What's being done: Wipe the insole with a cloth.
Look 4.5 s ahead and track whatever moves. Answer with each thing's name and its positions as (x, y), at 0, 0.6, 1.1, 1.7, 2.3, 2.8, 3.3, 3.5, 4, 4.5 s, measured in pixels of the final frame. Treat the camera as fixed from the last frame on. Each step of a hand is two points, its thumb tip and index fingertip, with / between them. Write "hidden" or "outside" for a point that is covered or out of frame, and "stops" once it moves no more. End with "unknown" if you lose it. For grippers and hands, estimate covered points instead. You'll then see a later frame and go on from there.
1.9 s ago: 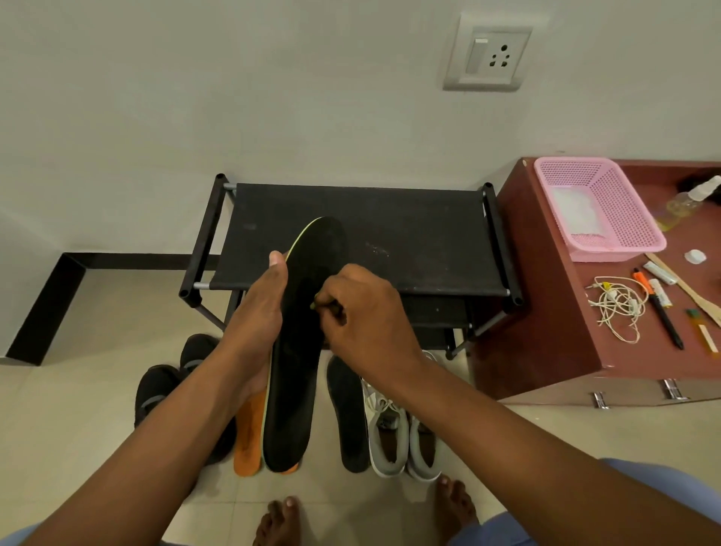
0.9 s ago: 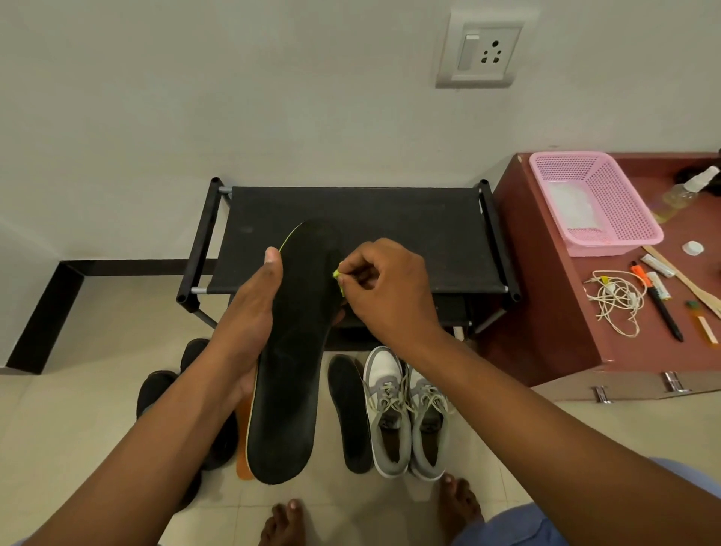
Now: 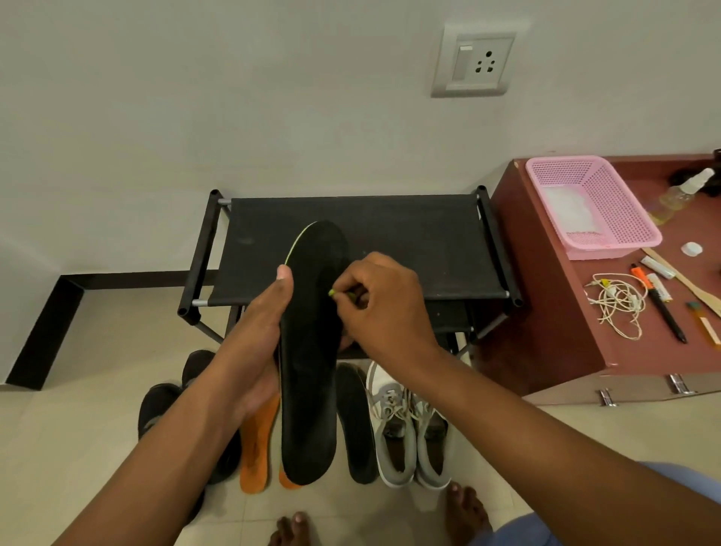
black insole with green edge: (310, 351) (309, 380) (316, 377) (299, 363) (300, 358) (322, 369) (303, 353) (306, 360) (317, 378) (316, 378)
small green cloth: (333, 294) (309, 287) (353, 262) (299, 310) (319, 305) (361, 266) (327, 292) (334, 291) (363, 266) (359, 274)
left hand: (287, 269)/(328, 278) (289, 273)/(345, 300) (303, 281)/(350, 299) (283, 268)/(324, 290) (275, 264)/(317, 282) (300, 276)/(349, 296) (267, 266)/(317, 281) (280, 270)/(329, 290) (298, 278)/(342, 310) (302, 278)/(344, 302)
right hand: (339, 295)/(339, 296) (313, 304)/(307, 293) (366, 267)/(357, 265) (314, 324)/(299, 323) (320, 309)/(312, 301) (363, 260)/(363, 252) (328, 309)/(317, 277) (332, 295)/(328, 283) (363, 263)/(362, 260) (366, 265)/(360, 257)

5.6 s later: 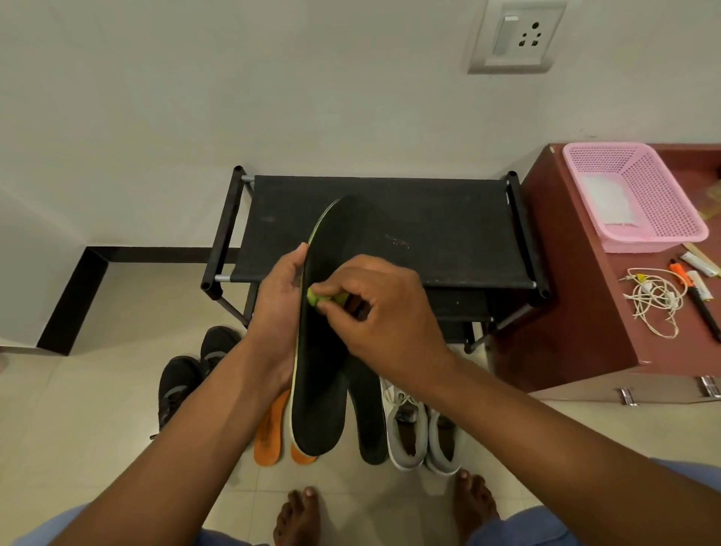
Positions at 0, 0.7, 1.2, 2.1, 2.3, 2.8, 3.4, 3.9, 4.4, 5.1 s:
black insole with green edge: (321, 332) (313, 344) (351, 338) (360, 340) (367, 337) (333, 314) (356, 320) (343, 325) (352, 328) (305, 286)
small green cloth: (321, 297) (311, 314) (361, 262) (406, 231) (432, 223) (358, 285) (441, 214) (377, 254) (422, 238) (330, 309)
left hand: (307, 247)/(354, 262) (309, 254)/(346, 269) (334, 253)/(390, 275) (348, 254)/(412, 294) (353, 255)/(420, 296) (314, 243)/(365, 266) (339, 249)/(391, 279) (328, 249)/(378, 274) (335, 253)/(384, 280) (260, 231)/(333, 245)
right hand: (324, 299)/(321, 289) (313, 315)/(304, 306) (364, 251)/(363, 246) (397, 227)/(398, 225) (421, 218)/(422, 217) (345, 287)/(345, 279) (433, 208)/(430, 204) (364, 258)/(365, 242) (409, 235)/(409, 230) (318, 314)/(317, 301)

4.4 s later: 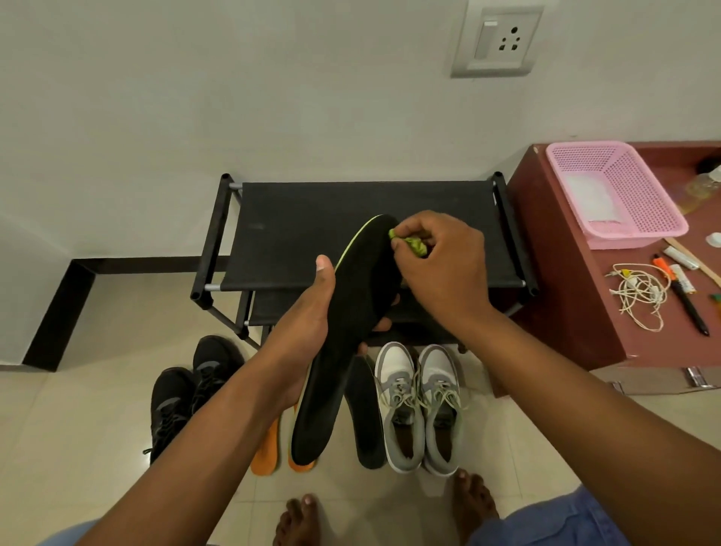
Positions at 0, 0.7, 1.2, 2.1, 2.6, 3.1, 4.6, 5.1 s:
black insole with green edge: (344, 334) (295, 294) (331, 266) (346, 243) (334, 256) (279, 255) (285, 246) (303, 259)
small green cloth: (411, 242) (321, 316) (346, 278) (331, 280) (322, 288) (295, 348) (303, 321) (348, 302)
left hand: (324, 260)/(374, 285) (248, 240)/(323, 251) (301, 258)/(356, 260) (300, 258)/(364, 272) (302, 262)/(363, 277) (232, 250)/(306, 243) (241, 252)/(317, 245) (263, 259)/(340, 257)
right hand: (398, 239)/(397, 235) (309, 321)/(307, 309) (340, 282)/(340, 275) (327, 283)/(323, 272) (324, 293)/(320, 281) (299, 354)/(289, 345) (310, 327)/(301, 320) (340, 300)/(336, 298)

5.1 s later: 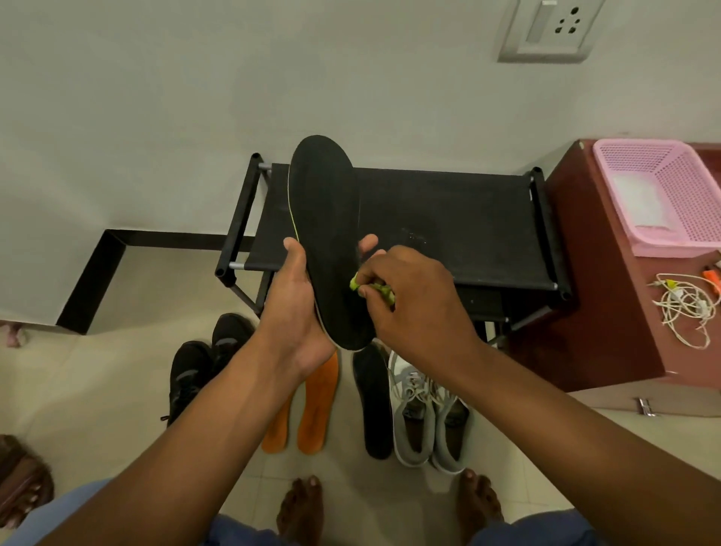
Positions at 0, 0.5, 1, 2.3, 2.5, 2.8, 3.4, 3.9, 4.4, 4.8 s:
black insole with green edge: (330, 242) (386, 285) (303, 237) (353, 255) (320, 244) (351, 252) (404, 289) (353, 251) (347, 252) (348, 267)
small green cloth: (373, 289) (410, 245) (315, 322) (343, 297) (325, 327) (363, 301) (470, 206) (320, 320) (374, 256) (368, 270)
left hand: (290, 239)/(368, 244) (358, 259)/(410, 271) (258, 237)/(326, 229) (318, 247)/(378, 267) (281, 237)/(347, 250) (316, 239)/(371, 260) (376, 260)/(423, 280) (319, 239)/(371, 263) (317, 240)/(372, 252) (322, 246)/(375, 264)
right hand: (365, 287)/(360, 284) (406, 245)/(402, 242) (321, 327)/(315, 321) (348, 302)/(341, 295) (328, 331)/(322, 324) (362, 298)/(358, 298) (481, 207)/(475, 206) (329, 322)/(321, 316) (384, 246)/(374, 245) (387, 267)/(386, 251)

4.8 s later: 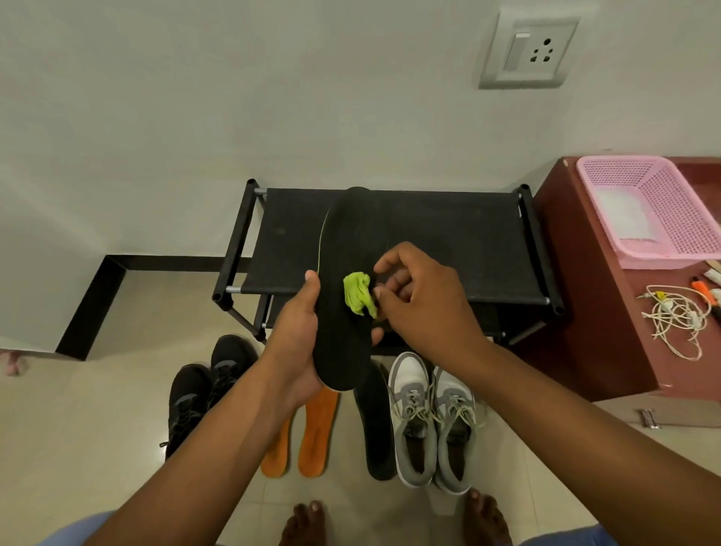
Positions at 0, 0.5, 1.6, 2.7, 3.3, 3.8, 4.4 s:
black insole with green edge: (340, 290) (344, 281) (348, 283) (382, 299) (402, 417) (361, 461) (353, 425)
small green cloth: (359, 293) (356, 301) (330, 347) (355, 328) (403, 327) (411, 333) (356, 366)
left hand: (314, 271)/(367, 286) (321, 272)/(375, 291) (307, 268)/(358, 283) (330, 280)/(372, 296) (345, 394)/(352, 389) (340, 472)/(329, 460) (341, 430)/(331, 422)
right hand: (378, 289)/(377, 273) (351, 305)/(351, 279) (336, 342)/(321, 333) (358, 325)/(348, 315) (400, 319)/(391, 312) (411, 324)/(400, 319) (359, 361)/(347, 354)

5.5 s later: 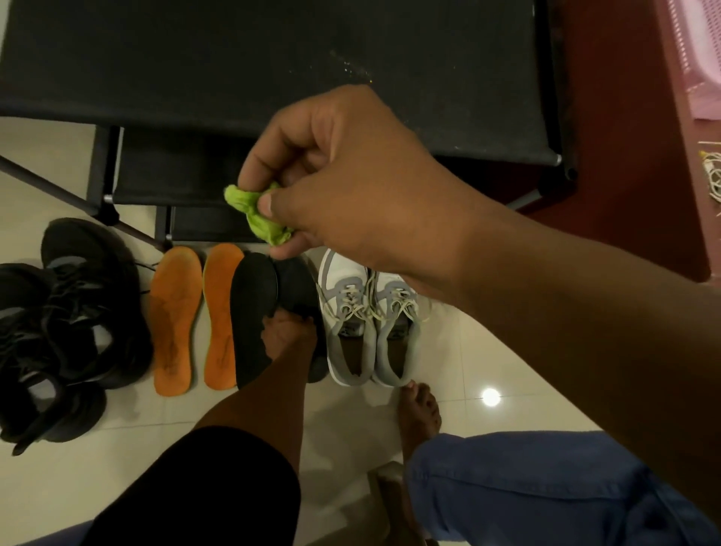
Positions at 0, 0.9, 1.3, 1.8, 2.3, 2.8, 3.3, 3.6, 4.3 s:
black insole with green edge: (302, 306) (299, 315) (300, 429) hidden hidden hidden hidden hidden hidden
small green cloth: (258, 214) (290, 242) (309, 192) outside outside outside outside outside outside
left hand: (310, 319)/(285, 320) (293, 309)/(282, 310) (280, 312)/(287, 315) (296, 263)/(347, 92) outside/(426, 18) outside outside/(322, 2) outside/(357, 34) outside
right hand: (274, 210)/(258, 202) (296, 233)/(278, 223) (318, 194)/(304, 176) (342, 28)/outside outside outside outside outside outside

